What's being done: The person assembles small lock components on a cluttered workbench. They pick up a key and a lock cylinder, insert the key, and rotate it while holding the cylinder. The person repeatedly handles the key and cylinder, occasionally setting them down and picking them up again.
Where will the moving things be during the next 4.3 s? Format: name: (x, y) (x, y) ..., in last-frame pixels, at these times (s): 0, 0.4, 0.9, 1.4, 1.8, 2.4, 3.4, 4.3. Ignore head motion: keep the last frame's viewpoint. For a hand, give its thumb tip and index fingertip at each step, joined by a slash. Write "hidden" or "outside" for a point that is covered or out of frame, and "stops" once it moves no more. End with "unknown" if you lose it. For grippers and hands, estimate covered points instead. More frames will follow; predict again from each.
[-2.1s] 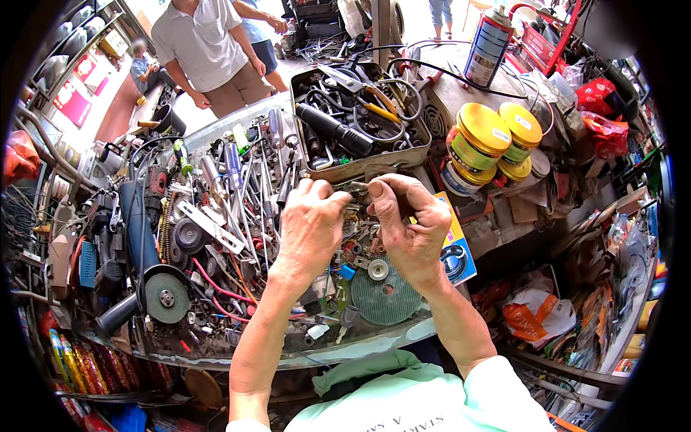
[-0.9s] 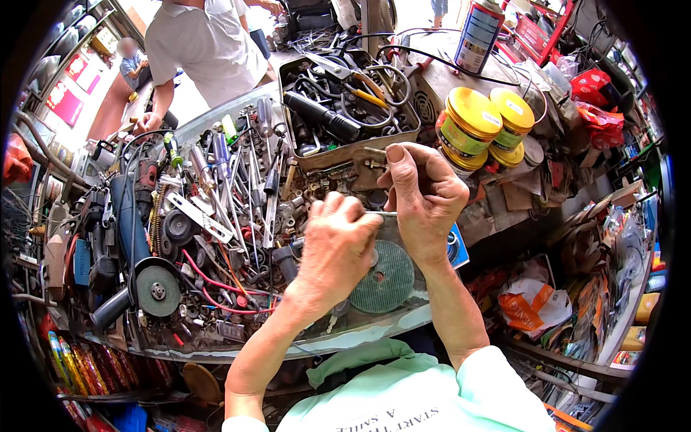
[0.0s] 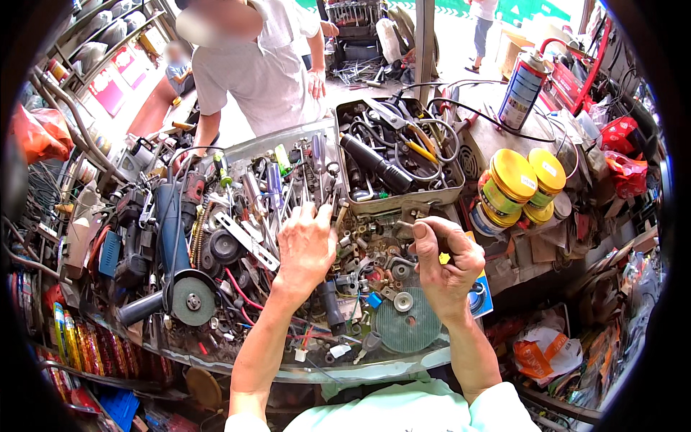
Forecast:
thin metal bolt-like key: (406, 225) (390, 236) (384, 240) (389, 235) (387, 235) (370, 255) (349, 297) (347, 294)
small silver metal nut: hidden hidden hidden hidden hidden (360, 253) (339, 300) (338, 294)
left hand: (331, 230)/(326, 210) (297, 217)/(287, 213) (319, 249)/(326, 236) (335, 241)/(344, 221) (341, 238)/(345, 228) (350, 256)/(358, 243) (330, 298)/(343, 288) (329, 291)/(339, 283)
right hand: (418, 229)/(419, 223) (400, 239)/(402, 232) (388, 252)/(391, 237) (394, 245)/(398, 231) (391, 244)/(395, 230) (384, 264)/(386, 247) (364, 304)/(359, 287) (353, 302)/(357, 284)

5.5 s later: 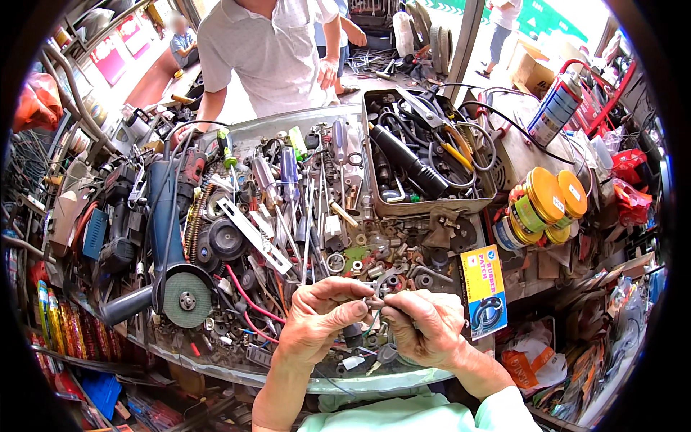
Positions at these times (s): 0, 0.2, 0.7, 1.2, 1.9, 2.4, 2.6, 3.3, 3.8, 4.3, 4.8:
left hand: (360, 306)/(364, 288) (363, 311)/(364, 290) (368, 317)/(366, 295) (358, 303)/(355, 286) (359, 301)/(358, 287) (354, 295)/(357, 290) (358, 296)/(359, 287) (351, 296)/(355, 282) (358, 301)/(363, 286) stops
right hand: (384, 312)/(392, 296) (381, 312)/(395, 297) (373, 315)/(405, 324) (381, 310)/(381, 290) (378, 305)/(386, 300) (370, 310)/(384, 299) (374, 309)/(387, 302) (379, 307)/(389, 298) (381, 301)/(389, 298) (385, 298)/(392, 303) (388, 295)/(394, 305)

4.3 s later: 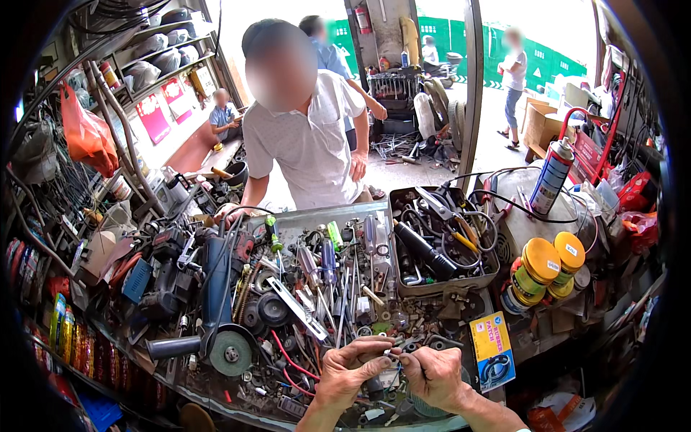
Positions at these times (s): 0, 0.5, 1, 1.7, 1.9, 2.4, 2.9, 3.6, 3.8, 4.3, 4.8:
thin metal bolt-like key: (396, 356) (399, 362) (397, 361) (397, 360) (390, 361) (418, 338) (427, 315) (422, 324) (415, 328) (404, 337) (403, 338)
small brownish metal nut: hidden hidden hidden hidden hidden hidden hidden hidden (380, 324) (392, 331) (396, 337)
left hand: (386, 362)/(388, 343) (385, 362)/(389, 346) (383, 358)/(384, 348) (386, 362)/(385, 353) (376, 350)/(383, 360) (359, 339)/(355, 335) (384, 328)/(385, 319) (377, 338)/(380, 330) (371, 321)/(372, 319) (386, 335)/(391, 323) (393, 340)/(392, 326)
right hand: (403, 358)/(409, 363) (405, 356)/(411, 365) (396, 365)/(403, 363) (402, 358)/(404, 355) (395, 363)/(403, 356) (423, 339)/(429, 337) (431, 325)/(438, 321) (424, 329)/(433, 327) (416, 338)/(426, 332) (408, 348)/(415, 335) (410, 344)/(416, 337)

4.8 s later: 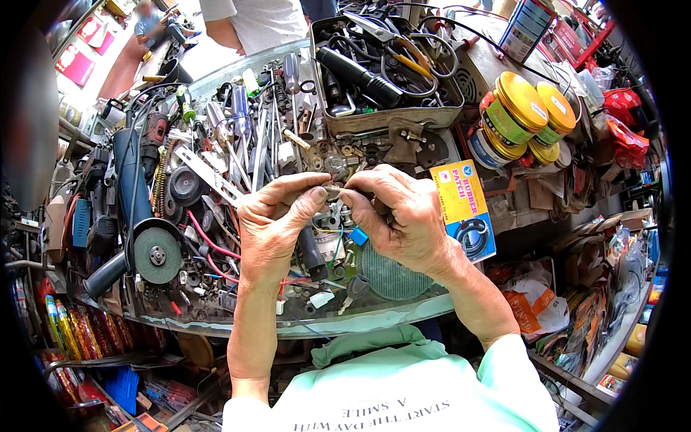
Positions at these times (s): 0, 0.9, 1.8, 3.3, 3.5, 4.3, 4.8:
thin metal bolt-like key: (336, 190) (357, 170) (370, 151) (346, 180) stops
left hand: (323, 194)/(321, 175) (312, 186)/(303, 166) (309, 215)/(315, 199) (339, 285)/(338, 262) (348, 276)/(348, 262) (334, 256)/(344, 241) (303, 215)/(304, 205)
right hand: (347, 199)/(354, 189) (369, 173)/(382, 184) (377, 157)/(389, 169) (358, 188)/(365, 180) (361, 191)/(364, 180) (357, 199)/(361, 179) (361, 188)/(366, 177)

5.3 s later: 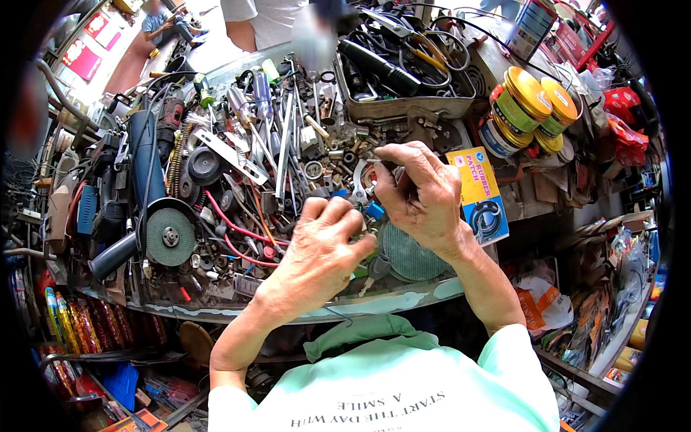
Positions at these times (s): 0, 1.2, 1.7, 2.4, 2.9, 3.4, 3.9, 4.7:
thin metal bolt-like key: (374, 161) (349, 195) (352, 192) (358, 198) stops
small metal cylinder nut: hidden hidden (339, 191) (348, 200) (343, 199) (347, 204) (345, 197) (350, 201)
left hand: (349, 257)/(371, 240) (330, 193)/(339, 185) (332, 199)/(340, 181) (345, 213)/(345, 189) (342, 204)/(346, 189) stops
right hand: (382, 169)/(384, 154) (364, 214)/(362, 182) (365, 207)/(369, 181) (361, 204)/(376, 197) (364, 204)/(374, 205) (361, 209)/(373, 202) (366, 200)/(369, 195) (365, 207)/(369, 194)

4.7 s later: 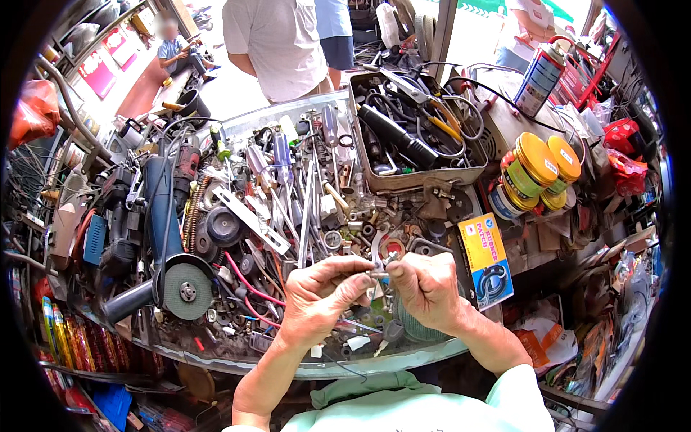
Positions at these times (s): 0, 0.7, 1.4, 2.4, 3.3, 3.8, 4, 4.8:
right hand: (383, 280)/(388, 267) (385, 272)/(385, 269) (391, 262)/(396, 264) (388, 268)/(386, 267) (385, 270)/(391, 266) stops

